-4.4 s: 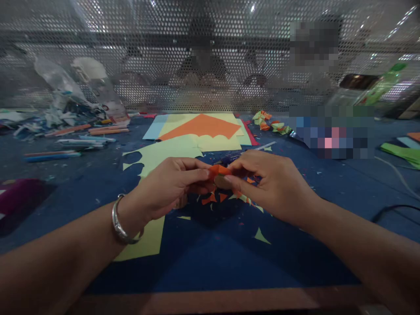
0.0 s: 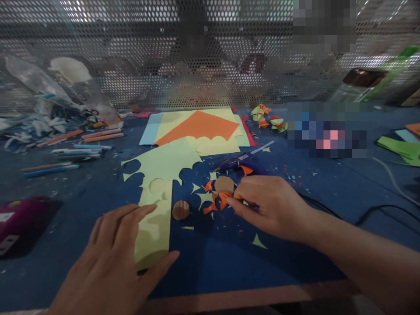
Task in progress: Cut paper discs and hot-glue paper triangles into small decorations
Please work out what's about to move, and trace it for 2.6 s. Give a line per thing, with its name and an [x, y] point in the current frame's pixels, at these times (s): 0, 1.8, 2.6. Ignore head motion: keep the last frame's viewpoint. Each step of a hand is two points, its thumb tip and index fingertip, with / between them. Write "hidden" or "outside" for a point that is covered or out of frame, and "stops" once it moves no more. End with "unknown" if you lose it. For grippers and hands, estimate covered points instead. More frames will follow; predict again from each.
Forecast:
light green paper sheet with scalloped cutouts: [164, 162] [169, 152] [180, 139]
left hand: [164, 245]/[151, 208] [158, 142]/[157, 139] [166, 177]/[164, 170]
right hand: [233, 200]/[248, 211] [233, 193]/[242, 201] [236, 190]/[244, 198]

